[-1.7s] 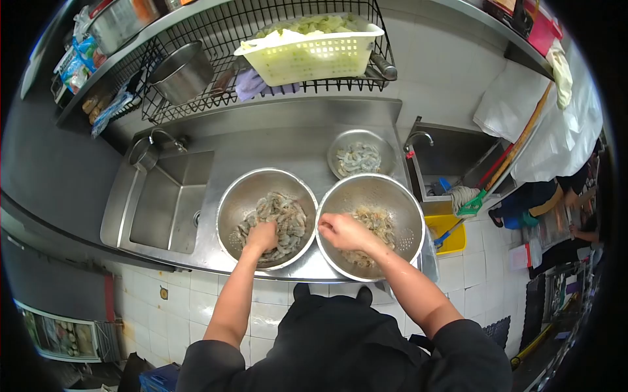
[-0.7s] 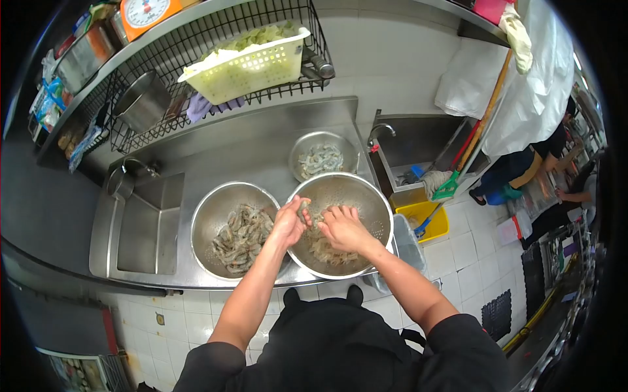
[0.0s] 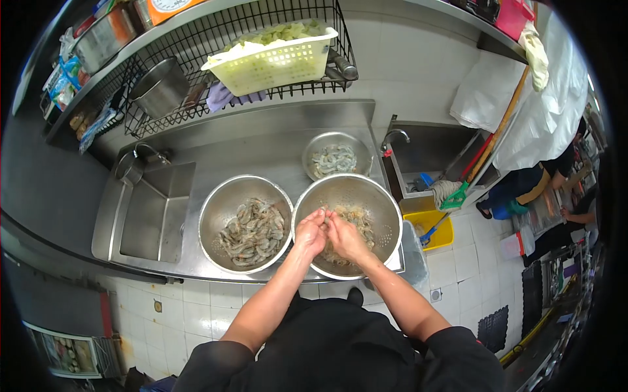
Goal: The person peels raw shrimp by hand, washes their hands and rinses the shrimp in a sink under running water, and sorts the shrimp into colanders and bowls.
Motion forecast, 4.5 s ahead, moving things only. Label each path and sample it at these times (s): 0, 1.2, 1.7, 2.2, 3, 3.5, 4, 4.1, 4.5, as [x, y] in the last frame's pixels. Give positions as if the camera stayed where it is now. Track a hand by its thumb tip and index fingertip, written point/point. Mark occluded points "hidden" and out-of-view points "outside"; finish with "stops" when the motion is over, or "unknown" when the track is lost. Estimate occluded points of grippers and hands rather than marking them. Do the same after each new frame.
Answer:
raw shrimp: [326, 220] [335, 220] [334, 221] [340, 220] [346, 222] [332, 223] [319, 225] [316, 227] [310, 235]
left hand: [323, 209]/[325, 206] [330, 223]/[337, 213] [330, 216]/[335, 212] [337, 217]/[341, 211] [343, 216]/[346, 213] [330, 220]/[333, 214] [319, 219]/[319, 216] [316, 220]/[317, 217] [308, 231]/[311, 231]
right hand: [331, 221]/[331, 217] [339, 212]/[336, 213] [338, 212]/[336, 212] [348, 212]/[347, 214] [352, 214]/[349, 214] [337, 221]/[336, 217] [321, 220]/[325, 219] [321, 220]/[322, 218] [316, 233]/[314, 229]

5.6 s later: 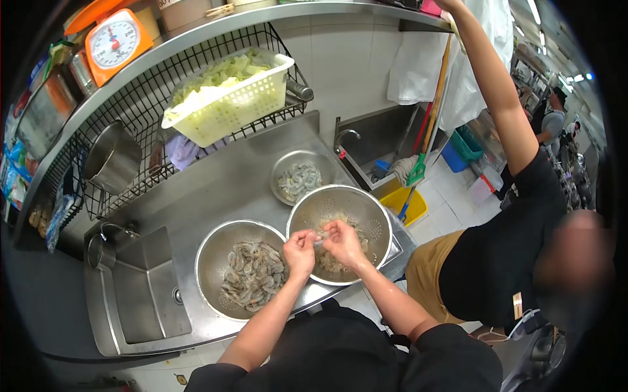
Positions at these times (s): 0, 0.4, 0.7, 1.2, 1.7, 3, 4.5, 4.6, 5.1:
steel colander of unpeeled shrimp: [245, 269] [245, 269] [245, 269] [227, 274] [204, 282] [149, 284] [143, 274] stops
raw shrimp: [319, 238] [363, 193] [304, 180] hidden hidden hidden hidden hidden hidden
left hand: [313, 231]/[313, 229] [332, 247]/[327, 240] [248, 251]/[238, 244] [167, 256]/[178, 264] [151, 259]/[152, 265] [141, 306]/[142, 299] [135, 296]/[136, 292] stops
right hand: [325, 240]/[325, 227] [349, 190]/[352, 182] [303, 173]/[308, 175] [243, 236]/[252, 232] [224, 280]/[227, 278] [130, 243]/[128, 246] [106, 245]/[113, 254] stops

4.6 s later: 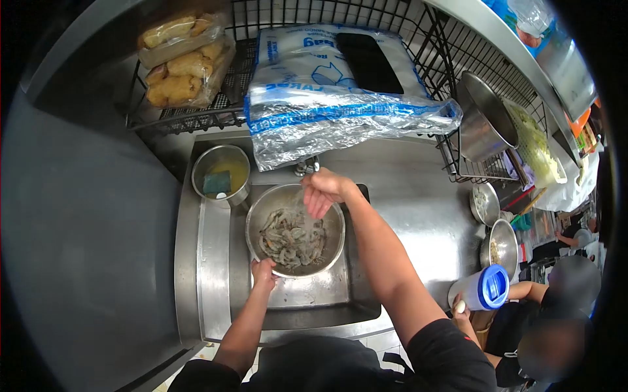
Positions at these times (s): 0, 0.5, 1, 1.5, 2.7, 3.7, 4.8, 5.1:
steel colander of unpeeled shrimp: [295, 231] [303, 228] [309, 231] [312, 241] stops
left hand: [272, 260]/[268, 251] [278, 256]/[273, 248] [283, 257]/[280, 247] [292, 259]/[287, 251] [328, 188]/[331, 192] [335, 178]/[341, 178] [327, 173]/[328, 182] [324, 173]/[325, 183]
right hand: [303, 181]/[309, 200] [299, 176]/[299, 198] [315, 172]/[313, 192] [331, 197]/[326, 197] [317, 207]/[316, 199] [330, 178]/[332, 179] [321, 181]/[315, 184] [321, 185]/[315, 189]

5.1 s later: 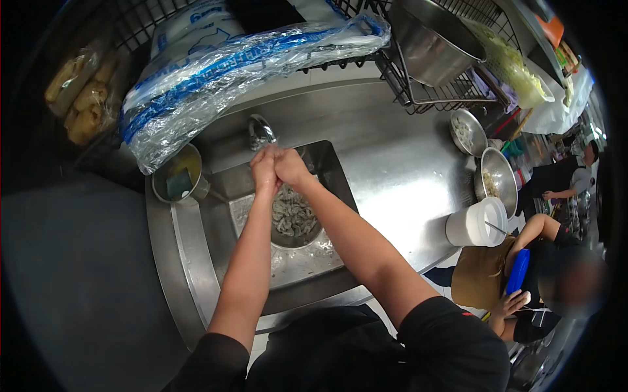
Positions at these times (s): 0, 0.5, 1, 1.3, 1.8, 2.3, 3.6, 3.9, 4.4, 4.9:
left hand: [272, 140]/[276, 151] [280, 139]/[290, 144] [287, 160]/[290, 154] [270, 182]/[273, 176] [284, 251]/[282, 257] [285, 236]/[285, 239] [272, 238]/[271, 236] [273, 238]/[276, 241] [282, 187]/[285, 184] [276, 164]/[286, 162]
right hand: [271, 155]/[266, 160] [274, 148]/[272, 152] [250, 136]/[267, 150] [261, 144]/[270, 158] [278, 143]/[287, 156] [265, 147]/[273, 161] [281, 131]/[287, 146] [276, 134]/[281, 149] [267, 144]/[271, 158] [276, 161]/[271, 166]

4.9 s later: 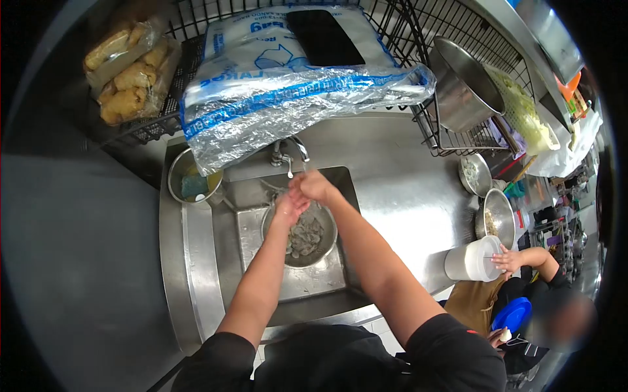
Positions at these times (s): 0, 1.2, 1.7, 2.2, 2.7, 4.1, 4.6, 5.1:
steel colander of unpeeled shrimp: [301, 231] [301, 231] [301, 231] [301, 231] [299, 230] [344, 299] [351, 262] [345, 278]
left hand: [295, 183]/[304, 182] [305, 183]/[313, 184] [288, 170]/[287, 173] [280, 188]/[276, 185] [283, 254]/[281, 249] [312, 322]/[309, 311] [312, 305]/[310, 288] [317, 303]/[316, 295]
right hand: [297, 181]/[290, 184] [304, 183]/[300, 190] [305, 176]/[311, 178] [308, 162]/[315, 157] [346, 293]/[345, 295] [361, 317]/[353, 299] [367, 295]/[364, 276] [363, 298]/[356, 284]

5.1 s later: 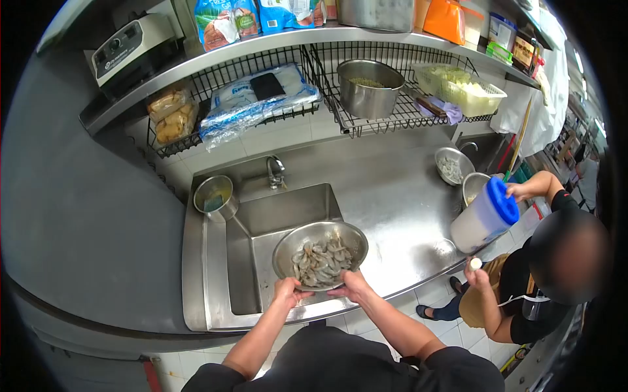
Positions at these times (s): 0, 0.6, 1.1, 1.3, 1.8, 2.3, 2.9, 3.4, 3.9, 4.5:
steel colander of unpeeled shrimp: [320, 256] [332, 258] [326, 234] [330, 256] [378, 247] [429, 237] [432, 232] [438, 228] stops
raw shrimp: hidden hidden hidden hidden hidden hidden hidden [430, 232] [435, 219] [442, 206]
left hand: [298, 279]/[300, 276] [306, 290]/[302, 280] [300, 284]/[290, 270] [304, 293]/[299, 282] [343, 268]/[340, 258] [403, 255]/[398, 252] [405, 242]/[400, 237] [427, 221]/[422, 210] [435, 218]/[434, 211] [445, 198]/[441, 201]
right hand: [338, 273]/[333, 265] [353, 285]/[350, 274] [354, 279]/[356, 267] [350, 289]/[350, 272] [387, 281]/[389, 274] [472, 262]/[470, 262] [434, 236]/[431, 230] [432, 232]/[438, 225] [435, 224]/[436, 219] [440, 220]/[441, 218]

